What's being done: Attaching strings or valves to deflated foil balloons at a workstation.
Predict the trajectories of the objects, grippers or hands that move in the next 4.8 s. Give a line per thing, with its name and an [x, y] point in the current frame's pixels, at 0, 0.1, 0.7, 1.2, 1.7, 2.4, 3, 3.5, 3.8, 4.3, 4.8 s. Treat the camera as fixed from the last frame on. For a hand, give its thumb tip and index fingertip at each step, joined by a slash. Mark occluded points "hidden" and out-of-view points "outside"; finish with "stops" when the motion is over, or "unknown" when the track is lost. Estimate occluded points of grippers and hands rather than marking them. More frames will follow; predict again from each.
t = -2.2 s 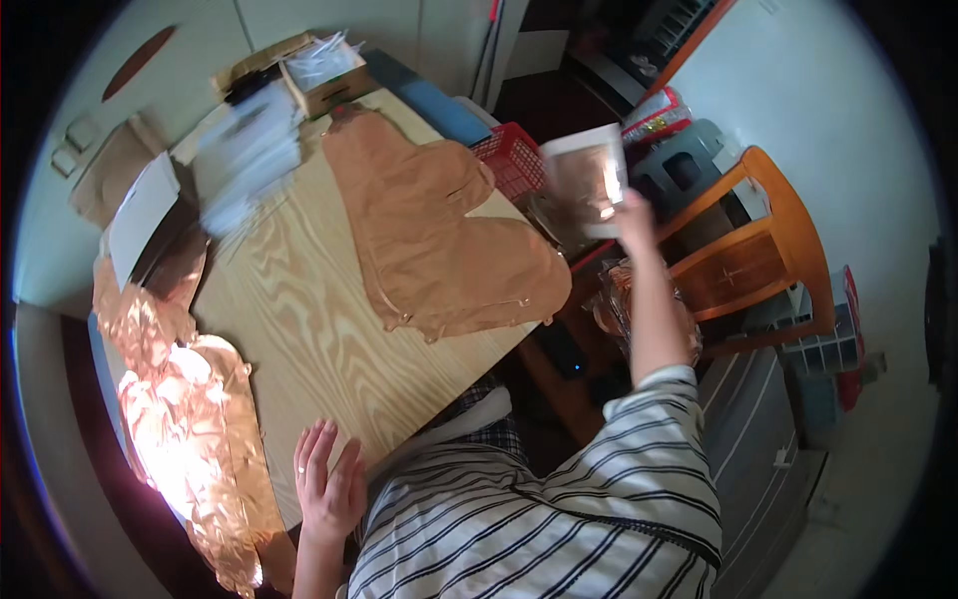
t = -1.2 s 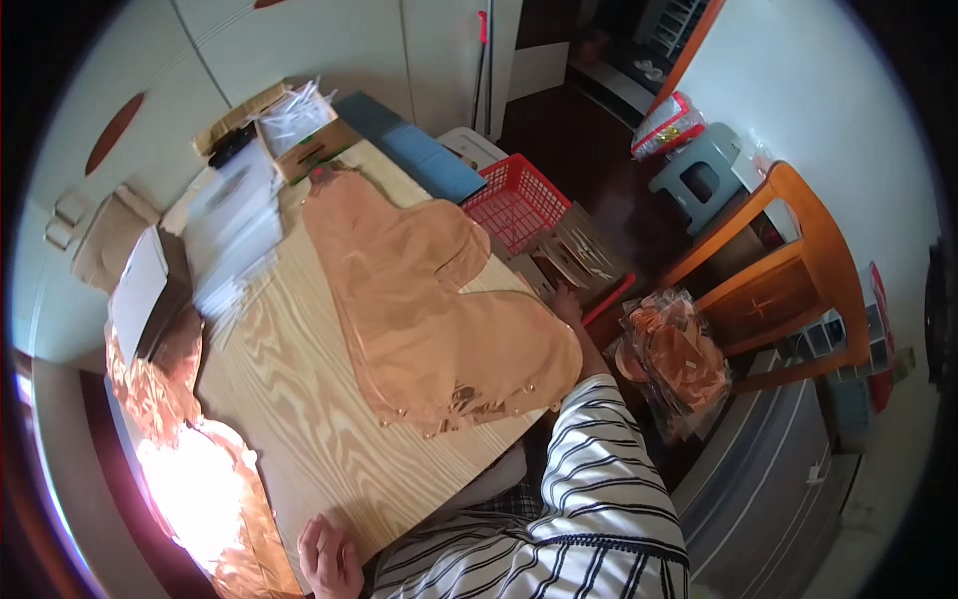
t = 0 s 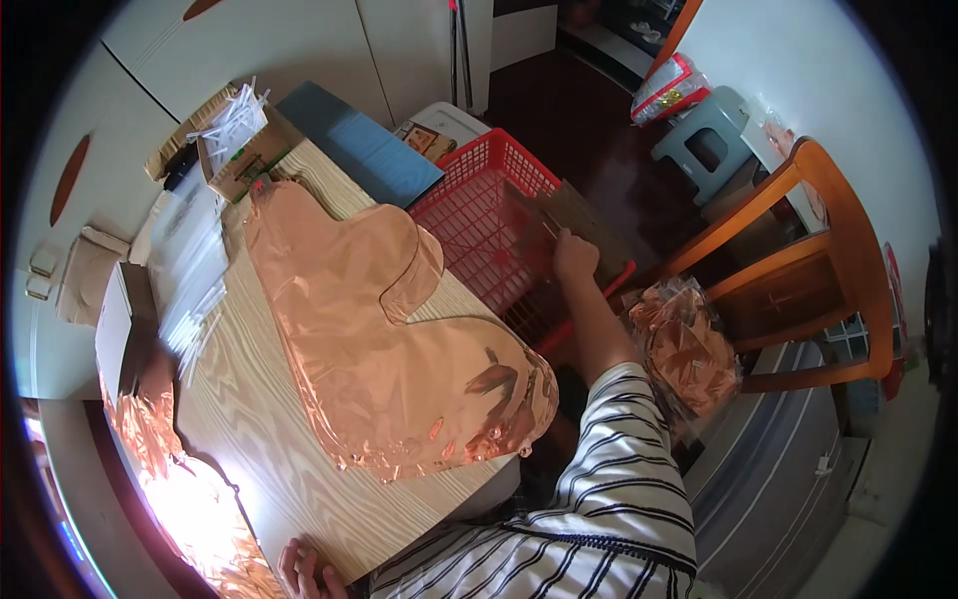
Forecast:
packaged foil balloon: [530, 225] [533, 226] [527, 226] hidden hidden hidden [532, 248] [532, 248] [532, 248] [532, 248] hidden
red plastic basket: [509, 232] [509, 232] [509, 232] [509, 232] [509, 232] [509, 232] [509, 232] [512, 231] [514, 229] [513, 225] [515, 213]
right hand: [562, 240]/[564, 243] [564, 240]/[567, 242] [557, 225]/[562, 202] [502, 226]/[496, 183] [521, 232]/[525, 214] [513, 228]/[514, 214] [570, 325]/[613, 308] [564, 303]/[605, 282] [567, 299]/[611, 278] [582, 258]/[629, 241] [580, 261]/[624, 244]

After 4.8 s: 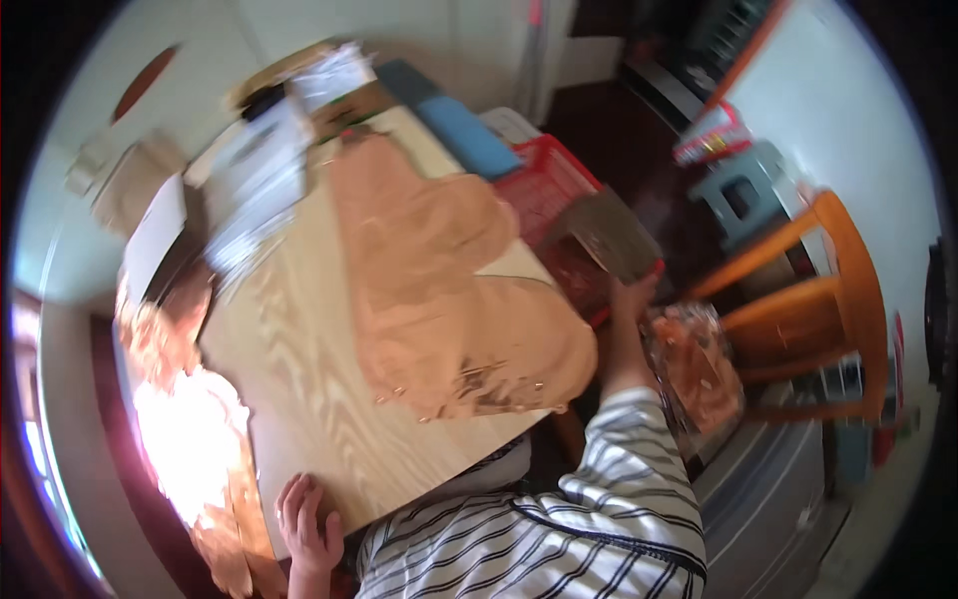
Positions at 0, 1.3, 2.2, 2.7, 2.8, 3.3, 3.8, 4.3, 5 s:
rose gold letter A balloon: hidden [266, 423] [298, 424] [228, 455] stops
rose gold foil letter balloon: [442, 292] [442, 292] [442, 292] [434, 248] [441, 243] [433, 259] [801, 231] [274, 323] [329, 397]
left hand: [333, 513]/[318, 490] [280, 468]/[283, 449] [238, 496]/[220, 476] [280, 379]/[277, 358] [304, 339]/[303, 319] [392, 251]/[380, 212] [406, 307]/[378, 223] [256, 372]/[244, 348] [216, 369]/[212, 357]
right hand: [615, 272]/[657, 264] [285, 372]/[292, 369] [326, 296]/[335, 282] [394, 202]/[415, 198] [401, 197]/[420, 197] [412, 170]/[423, 176] [842, 232]/[826, 209] [242, 291]/[260, 294] [271, 335]/[264, 315]

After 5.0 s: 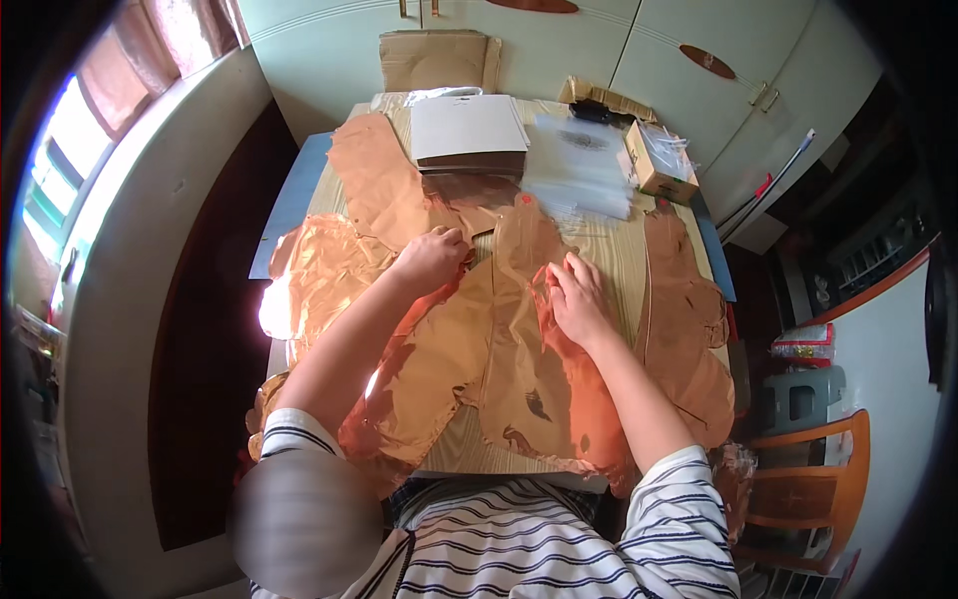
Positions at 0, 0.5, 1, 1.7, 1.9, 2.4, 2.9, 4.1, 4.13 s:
copper foil letter balloon: [404, 202] [400, 201] [401, 197] [402, 193] [404, 191] [405, 187] [331, 108] [538, 345] [533, 349]
left hand: [455, 267]/[459, 255] [454, 229]/[447, 220] [446, 247]/[463, 236] [435, 214]/[427, 219] [445, 212]/[439, 181] [404, 161]/[403, 163] [224, 30]/[221, 48] [350, 367]/[330, 315] [347, 365]/[329, 316]
right hand: [553, 286]/[554, 268] [493, 252]/[490, 245] [477, 225]/[469, 220] [471, 240]/[465, 229] [465, 253]/[459, 242] [443, 235]/[460, 218] [449, 237]/[463, 223] [616, 371]/[612, 358] [609, 390]/[605, 375]

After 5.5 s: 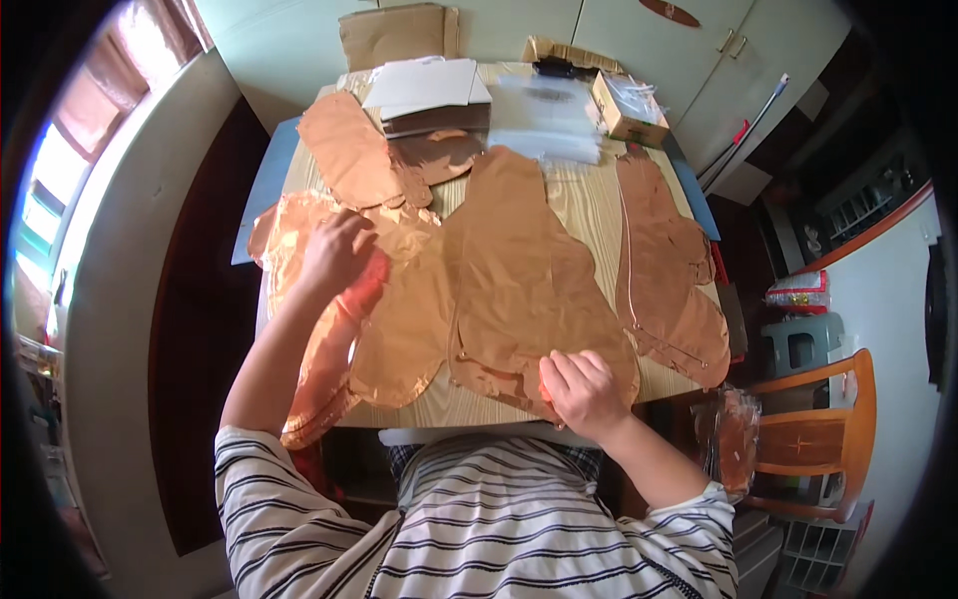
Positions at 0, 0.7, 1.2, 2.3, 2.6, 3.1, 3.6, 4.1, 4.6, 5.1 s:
stack of clear plastic bags: [543, 120] [543, 120] [543, 120] [543, 112] [543, 110] [541, 111] [543, 111] [538, 116] [524, 120] [535, 116]
left hand: [370, 237]/[368, 224] [461, 325]/[463, 302] [469, 334]/[468, 305] [550, 178]/[552, 119] [562, 172]/[576, 123] [567, 165]/[561, 123] [572, 166]/[561, 123] [572, 166]/[558, 130] [559, 158]/[557, 130] [562, 156]/[563, 136]
right hand: [551, 384]/[552, 361] [556, 403]/[560, 376] [542, 179]/[549, 175] [577, 149]/[599, 117] [586, 118]/[594, 116] [568, 128]/[586, 122] [584, 121]/[587, 122] [566, 86]/[573, 88] [511, 83]/[519, 83] [519, 84]/[527, 83]

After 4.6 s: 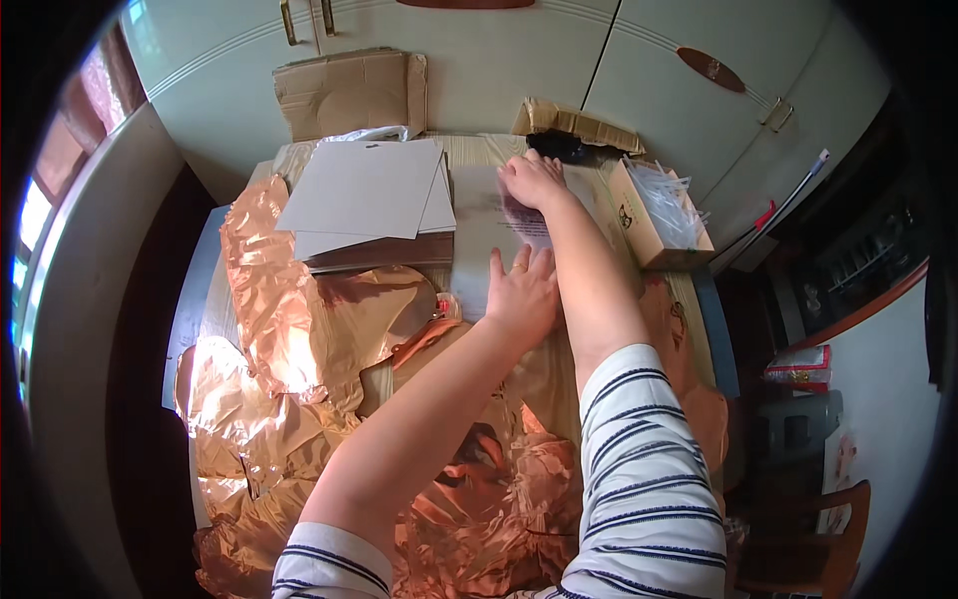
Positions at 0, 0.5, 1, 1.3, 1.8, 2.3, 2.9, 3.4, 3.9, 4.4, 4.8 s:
copper foil letter balloon: [479, 502] [479, 502] [479, 502] [479, 502] [479, 502] [479, 502] [479, 502] [479, 502] [515, 506] [504, 497] [506, 546]
stack of clear plastic bags: [512, 232] [527, 228] [521, 228] [517, 221] [521, 218] [546, 221] [542, 213] [538, 231] stops
left hand: [554, 300]/[556, 256] [559, 299]/[564, 264] [555, 277]/[565, 240] [552, 271]/[563, 236] [550, 283]/[555, 220] [514, 284]/[518, 236] [510, 285]/[523, 218] [591, 424]/[601, 376] [616, 459]/[628, 418] [614, 466]/[636, 421] [448, 568]/[463, 546]
right hand: [501, 168]/[512, 165] [510, 171]/[523, 166] [501, 173]/[516, 172] [505, 173]/[518, 167] [532, 163]/[549, 150] [700, 230]/[704, 231] [694, 223]/[695, 223] [695, 465]/[721, 436] [650, 563]/[695, 530] [651, 560]/[663, 545] [647, 598]/[655, 594]

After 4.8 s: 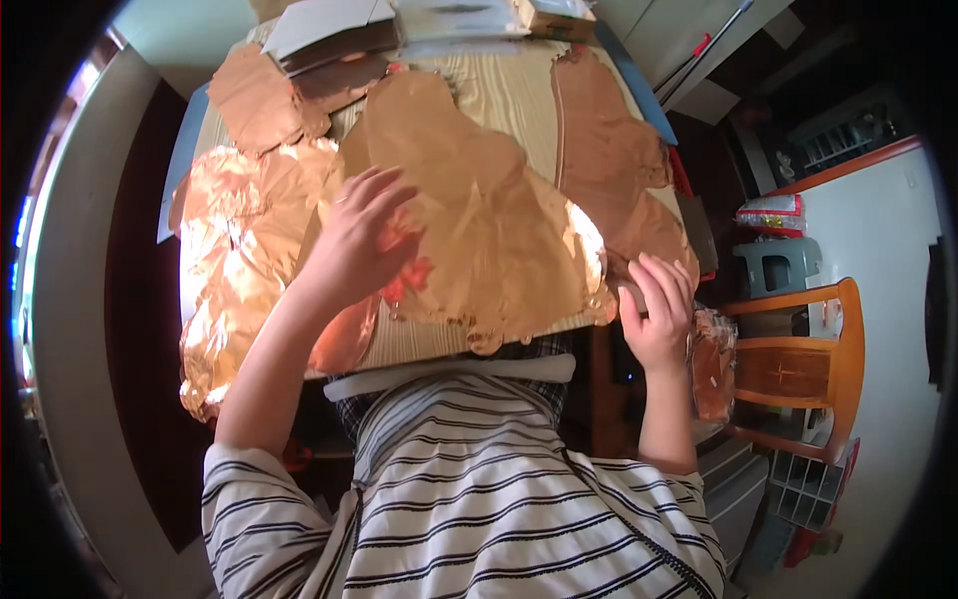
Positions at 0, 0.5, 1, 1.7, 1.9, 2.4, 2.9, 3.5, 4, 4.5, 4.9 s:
thin white strip: hidden [443, 368] [445, 367] [433, 412] [422, 413] [390, 415] [421, 418] [396, 358] [399, 356] [410, 382] [424, 399]
left hand: [410, 229]/[419, 184] [419, 390]/[419, 383] [430, 369]/[430, 369] [424, 425]/[424, 417] [399, 427]/[402, 425] [363, 376]/[371, 371] [409, 438]/[421, 439] [402, 384]/[409, 378] [396, 372]/[413, 362] [399, 397]/[420, 394] [402, 372]/[419, 368]
right hand: [629, 288]/[634, 273] [481, 379]/[483, 373] [479, 378]/[479, 370] [444, 410]/[431, 399] [427, 417]/[395, 432] [409, 447]/[408, 444] [417, 412]/[425, 410] [430, 401]/[432, 400] [427, 379]/[430, 377] [440, 367]/[442, 365] [436, 409]/[440, 401]

